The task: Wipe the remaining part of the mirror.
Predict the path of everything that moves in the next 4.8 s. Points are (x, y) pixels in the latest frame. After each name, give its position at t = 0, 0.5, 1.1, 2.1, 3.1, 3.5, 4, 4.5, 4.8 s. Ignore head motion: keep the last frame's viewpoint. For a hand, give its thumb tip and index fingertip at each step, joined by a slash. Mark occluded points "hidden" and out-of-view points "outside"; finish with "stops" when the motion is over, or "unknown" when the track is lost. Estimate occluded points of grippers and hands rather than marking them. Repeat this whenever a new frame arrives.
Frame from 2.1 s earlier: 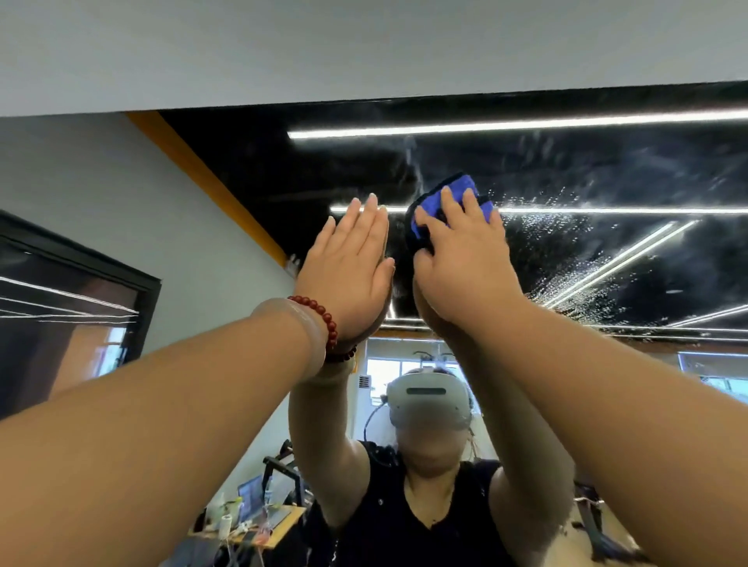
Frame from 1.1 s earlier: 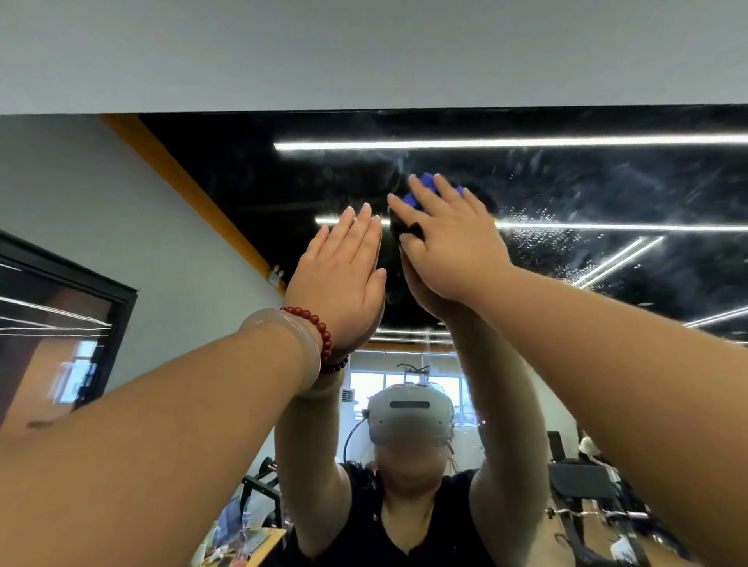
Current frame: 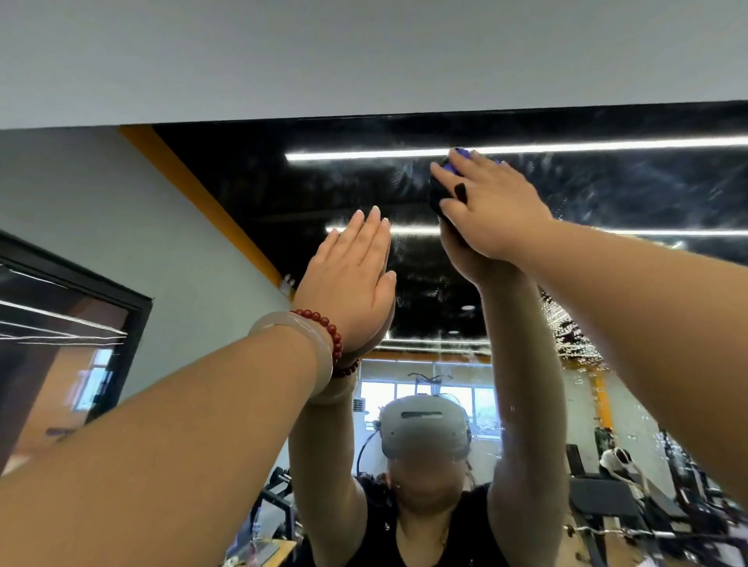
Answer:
blue cleaning cloth with black trim: (462, 179) (455, 172) (433, 173) (402, 137) (444, 154) (485, 149) (526, 135) (581, 139) (500, 173)
left hand: (390, 266)/(386, 214) (390, 264)/(385, 211) (374, 210)/(362, 163) (372, 210)/(359, 163) (371, 211)/(360, 162) (436, 210)/(422, 165) (442, 210)/(425, 166) stops
right hand: (441, 197)/(432, 159) (426, 187)/(416, 150) (419, 189)/(398, 157) (382, 146)/(373, 115) (428, 168)/(414, 134) (467, 165)/(451, 132) (504, 140)/(500, 108) (555, 146)/(558, 112) (486, 191)/(468, 156)

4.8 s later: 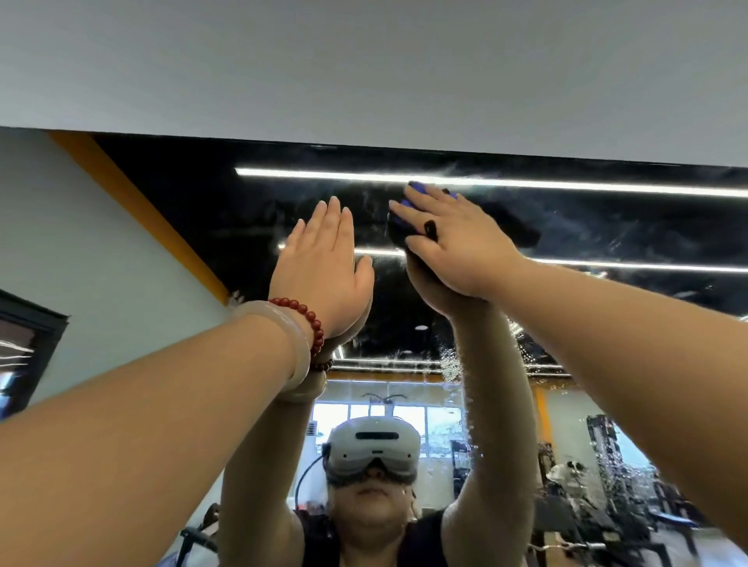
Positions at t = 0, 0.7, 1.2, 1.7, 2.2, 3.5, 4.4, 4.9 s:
blue cleaning cloth with black trim: (423, 213) (453, 238) (450, 284) (445, 257) (484, 188) (511, 183) (583, 193) (580, 191)
left hand: (365, 249)/(345, 201) (364, 250)/(347, 205) (396, 268)/(387, 219) (394, 266)/(392, 223) (407, 221)/(400, 177) (413, 232)/(409, 189) (506, 241)/(484, 196) (505, 241)/(485, 194)
right hand: (408, 230)/(393, 193) (434, 263)/(415, 219) (452, 329)/(408, 288) (440, 288)/(404, 250) (469, 199)/(454, 165) (492, 193)/(481, 159) (563, 204)/(555, 167) (553, 203)/(550, 166)

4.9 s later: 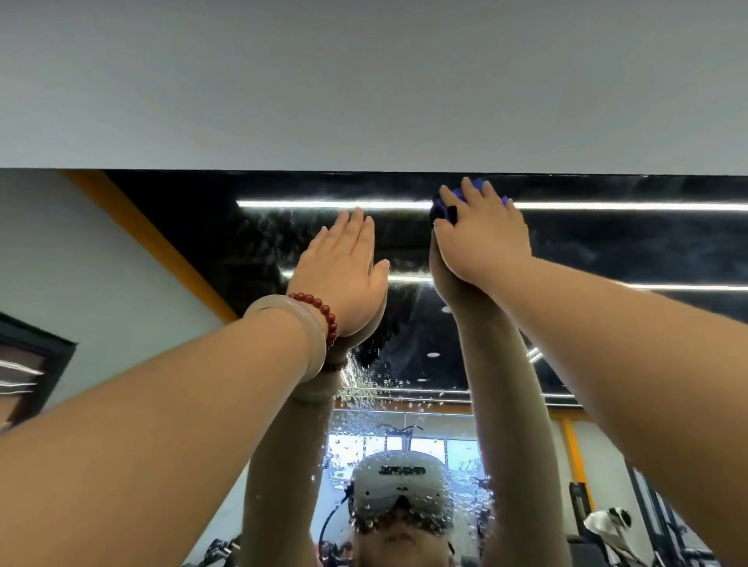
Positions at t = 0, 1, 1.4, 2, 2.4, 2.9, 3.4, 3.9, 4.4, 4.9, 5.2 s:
blue cleaning cloth with black trim: (469, 203) (485, 199) (515, 189) (453, 224) (450, 242) (399, 272) (377, 288) (418, 263) (357, 286) (273, 323) (362, 300)
left hand: (382, 254)/(367, 209) (383, 255)/(369, 212) (383, 254)/(371, 211) (385, 255)/(370, 212) (384, 256)/(369, 212) (349, 284)/(357, 234) (323, 305)/(334, 257) (282, 298)/(297, 250) (252, 317)/(263, 268) (233, 321)/(259, 273) (216, 368)/(242, 306)
right hand: (440, 216)/(441, 181) (455, 206)/(457, 173) (485, 192)/(494, 166) (426, 239)/(420, 203) (420, 259)/(414, 220) (377, 302)/(361, 261) (361, 323)/(350, 281) (386, 285)/(390, 245) (319, 307)/(330, 259) (240, 368)/(245, 314) (322, 326)/(337, 281)

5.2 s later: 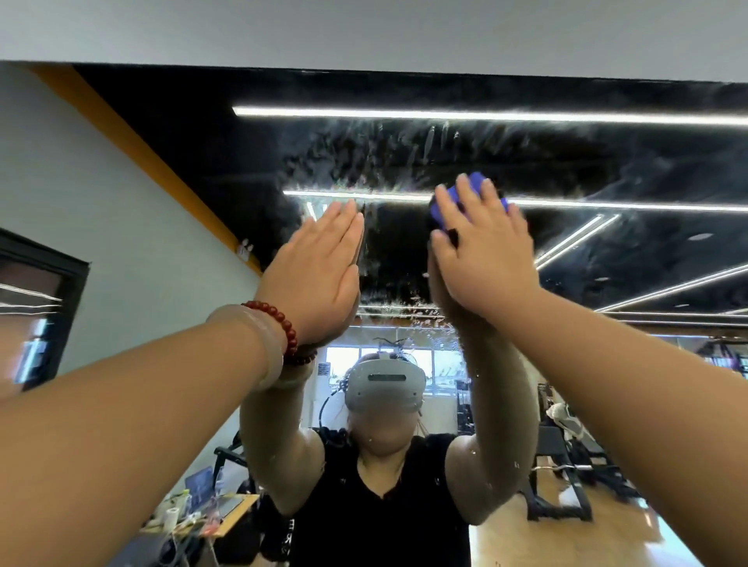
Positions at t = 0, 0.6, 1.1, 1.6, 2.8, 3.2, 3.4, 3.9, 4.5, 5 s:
blue cleaning cloth with black trim: (467, 206) (398, 295) (449, 270) (453, 296) (564, 306) (539, 362) (531, 330) (526, 346) (363, 276) (378, 229)
left hand: (353, 263)/(358, 211) (350, 287)/(355, 233) (346, 304)/(353, 246) (355, 306)/(350, 245) (459, 367)/(452, 297) (490, 373)/(468, 308) (498, 366)/(476, 299) (507, 352)/(472, 308) (375, 265)/(357, 217) (381, 232)/(388, 170)
right hand: (433, 230)/(438, 189) (395, 342)/(368, 298) (420, 306)/(415, 260) (426, 330)/(421, 279) (534, 338)/(523, 287) (533, 399)/(513, 333) (543, 359)/(534, 303) (560, 392)/(539, 326) (415, 245)/(411, 201) (404, 225)/(415, 184)

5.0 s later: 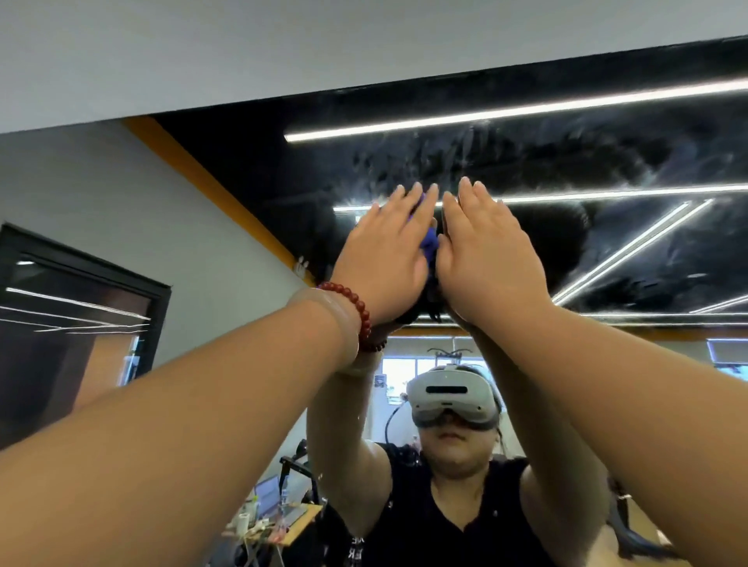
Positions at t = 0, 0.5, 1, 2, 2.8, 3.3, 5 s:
blue cleaning cloth with black trim: (415, 236) (386, 187) (409, 209) (336, 233) (379, 285) (399, 302) (486, 298)
left hand: (418, 239)/(423, 175) (398, 178)/(389, 150) (412, 217)/(422, 194) (331, 222)/(343, 216) (379, 286)/(388, 276) (404, 313)/(414, 303) (503, 303)/(508, 291)
right hand: (443, 229)/(452, 186) (441, 235)/(452, 189) (440, 233)/(450, 188) (447, 239)/(453, 198) (492, 338)/(500, 283) (495, 337)/(505, 282) (644, 391)/(654, 320)

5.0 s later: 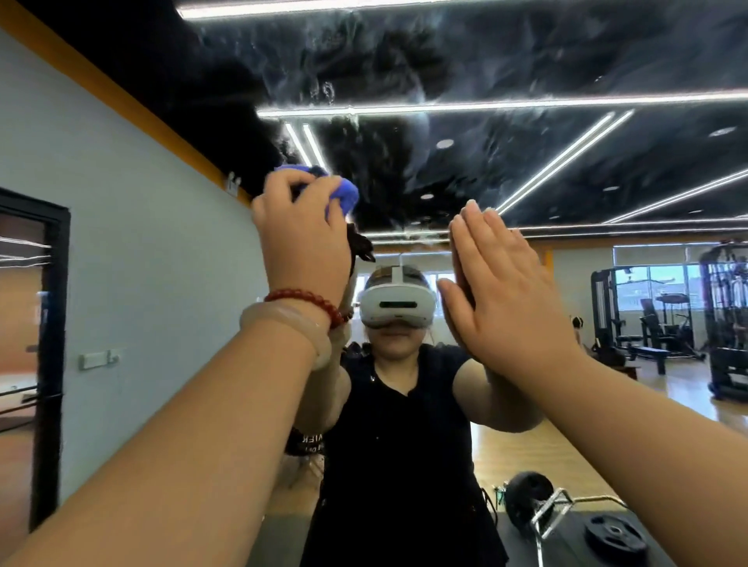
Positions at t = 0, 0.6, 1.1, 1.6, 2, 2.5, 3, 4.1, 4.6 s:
blue cleaning cloth with black trim: (320, 196) (434, 258) (430, 199) (392, 148) (405, 129) (422, 119) (411, 95) (463, 114) (446, 81)
left hand: (333, 201)/(344, 190) (452, 280)/(451, 268) (451, 211)/(443, 204) (396, 157)/(403, 149) (408, 138)/(414, 126) (437, 154)/(433, 117) (431, 120)/(424, 71) (451, 143)/(467, 110) (443, 108)/(457, 68)
right hand: (445, 274)/(464, 214) (456, 283)/(469, 220) (506, 271)/(518, 203) (524, 180)/(524, 128) (525, 188)/(519, 145) (523, 189)/(517, 150) (519, 190)/(515, 149) (517, 192)/(517, 150) (512, 92)/(513, 57)

